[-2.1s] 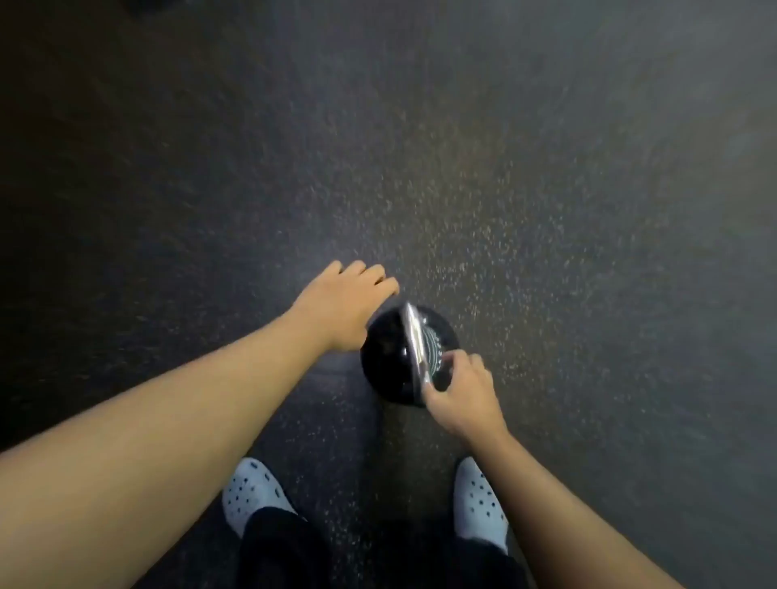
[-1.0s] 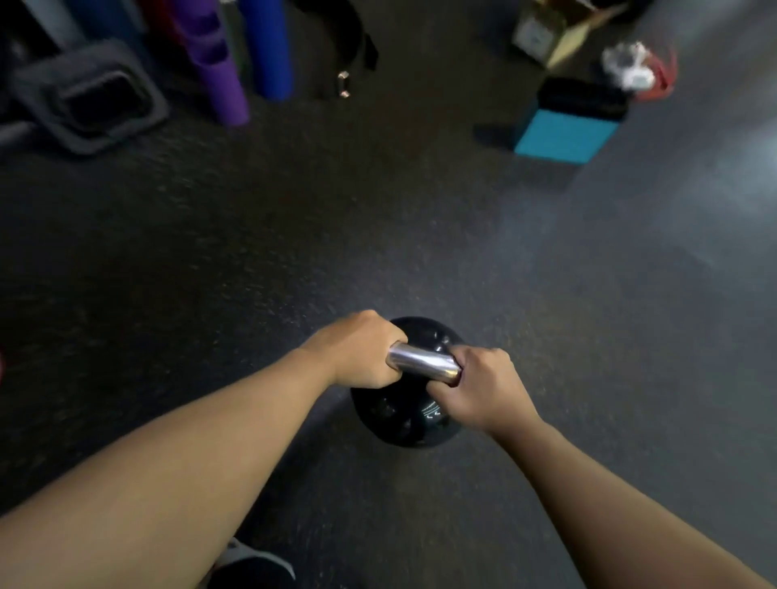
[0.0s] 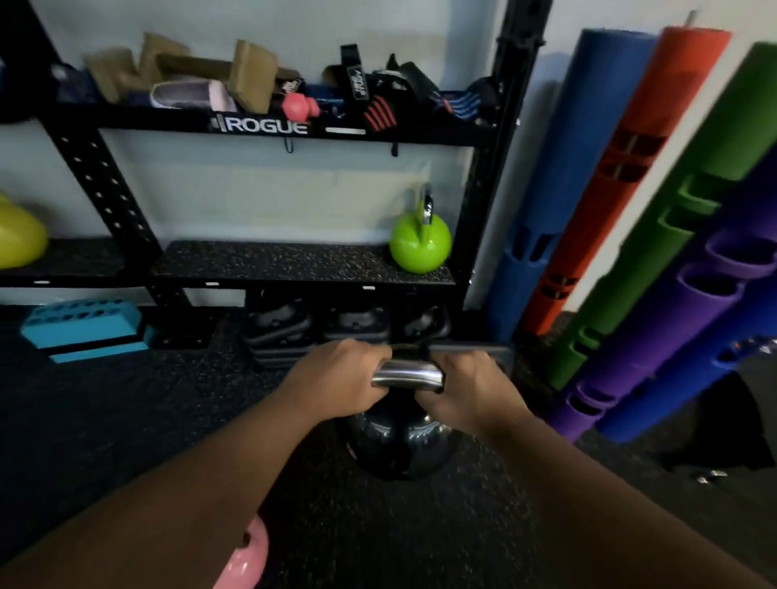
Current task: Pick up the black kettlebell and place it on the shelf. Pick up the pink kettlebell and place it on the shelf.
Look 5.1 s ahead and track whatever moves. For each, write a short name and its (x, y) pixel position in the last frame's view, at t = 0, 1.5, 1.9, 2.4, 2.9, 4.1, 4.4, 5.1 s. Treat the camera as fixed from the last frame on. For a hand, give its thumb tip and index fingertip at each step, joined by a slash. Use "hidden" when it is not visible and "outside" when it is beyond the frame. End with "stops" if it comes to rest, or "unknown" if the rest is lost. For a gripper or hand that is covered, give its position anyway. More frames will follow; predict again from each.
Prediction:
black kettlebell: (401, 419) (345, 237) stops
pink kettlebell: (243, 555) (243, 555) (243, 555) (243, 555) (243, 555) (208, 538) (205, 489) (223, 254)
left hand: (381, 374)/(371, 372) (331, 207)/(335, 199) (334, 209)/(335, 200) (303, 215)/(304, 198) (213, 276)/(216, 265) (175, 543)/(169, 536) (180, 461)/(173, 461) (214, 242)/(211, 243)
right hand: (417, 378)/(427, 376) (355, 210)/(356, 205) (354, 210)/(358, 206) (334, 203)/(335, 188) (245, 261)/(244, 254) (204, 528)/(210, 521) (201, 455)/(207, 452) (230, 238)/(230, 238)

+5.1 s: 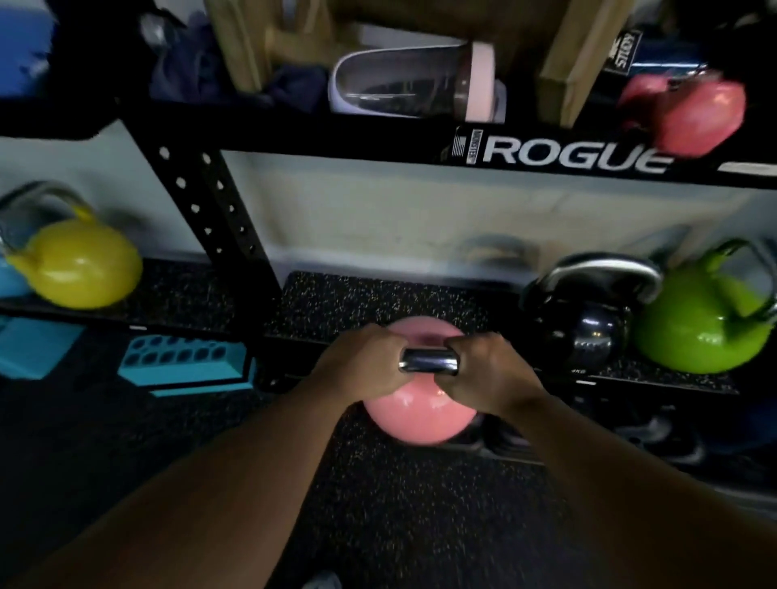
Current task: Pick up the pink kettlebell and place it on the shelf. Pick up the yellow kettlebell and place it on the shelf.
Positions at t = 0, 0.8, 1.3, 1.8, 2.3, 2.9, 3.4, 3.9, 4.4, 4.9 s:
pink kettlebell: (420, 381) (390, 290) (398, 288) (390, 285) stops
left hand: (412, 368)/(403, 364) (378, 253)/(375, 246) (383, 235)/(379, 224) (345, 257)/(344, 212) (83, 415)/(100, 382) outside unknown
right hand: (447, 371)/(440, 362) (406, 253)/(410, 247) (412, 234)/(420, 226) (378, 241)/(374, 209) (158, 359)/(154, 348) outside unknown

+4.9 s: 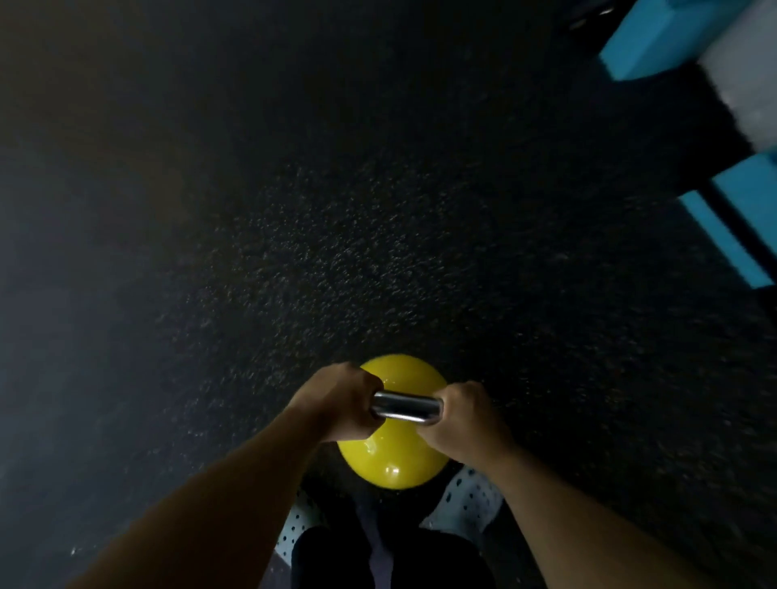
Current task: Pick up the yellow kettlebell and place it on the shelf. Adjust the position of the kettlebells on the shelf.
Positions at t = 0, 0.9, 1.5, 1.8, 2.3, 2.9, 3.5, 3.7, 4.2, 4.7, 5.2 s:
yellow kettlebell: (396, 423) outside outside outside outside outside outside stops
left hand: (390, 406)/(384, 404) outside outside outside outside outside outside outside outside outside unknown
right hand: (432, 426)/(454, 428) outside outside outside outside outside outside outside unknown

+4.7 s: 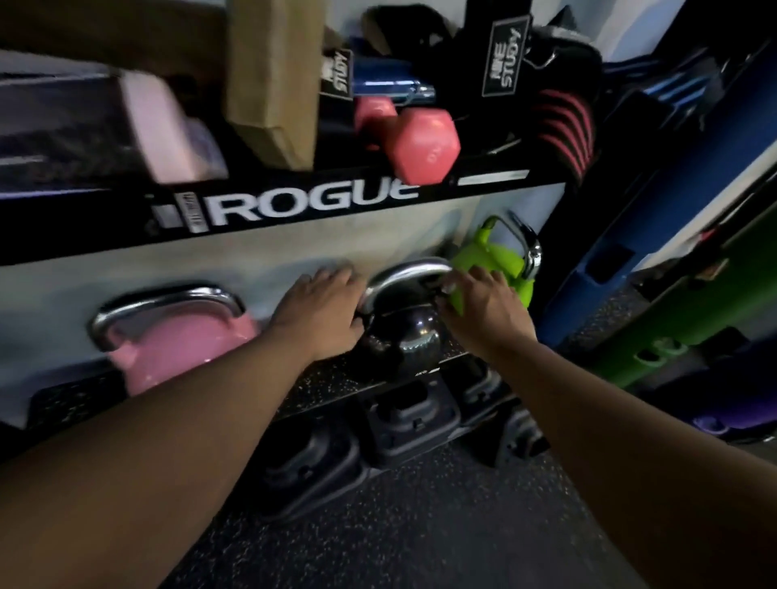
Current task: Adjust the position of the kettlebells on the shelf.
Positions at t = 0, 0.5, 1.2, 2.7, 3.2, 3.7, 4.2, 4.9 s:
black kettlebell: (401, 332) (412, 328) (399, 322) (394, 326) (390, 313) stops
pink kettlebell: (182, 347) (182, 347) (182, 347) (182, 347) (182, 347) (182, 347) (201, 363) (201, 368)
left hand: (364, 318)/(361, 291) (412, 271)/(403, 256) (401, 248)/(352, 251) (398, 244)/(383, 231) (378, 288)/(370, 282) (188, 327)/(177, 340) (151, 298)/(91, 314) (142, 274)/(144, 270)
right hand: (441, 298)/(446, 279) (425, 272)/(430, 264) (423, 275)/(427, 275) (418, 274)/(405, 259) (415, 271)/(408, 254) (251, 299)/(251, 275) (164, 302)/(196, 284) (183, 314)/(166, 305)

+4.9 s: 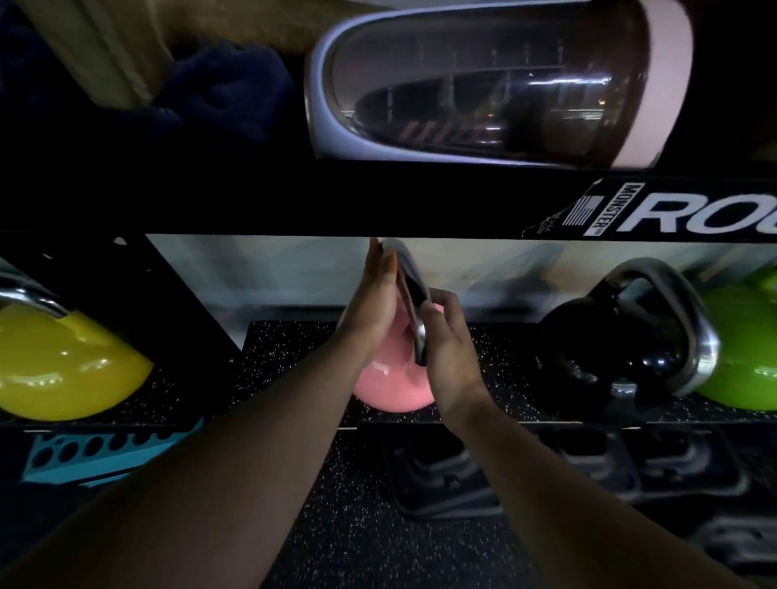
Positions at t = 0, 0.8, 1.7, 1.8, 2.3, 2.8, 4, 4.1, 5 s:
left hand: (393, 248)/(381, 241) (384, 251)/(388, 236) (387, 251)/(386, 241) (386, 269)/(382, 254) (183, 368)/(186, 350) outside outside outside outside/(6, 242)
right hand: (430, 303)/(412, 287) (410, 308)/(413, 273) (411, 304)/(410, 274) (412, 303)/(409, 277) (304, 350)/(305, 330) outside outside outside outside

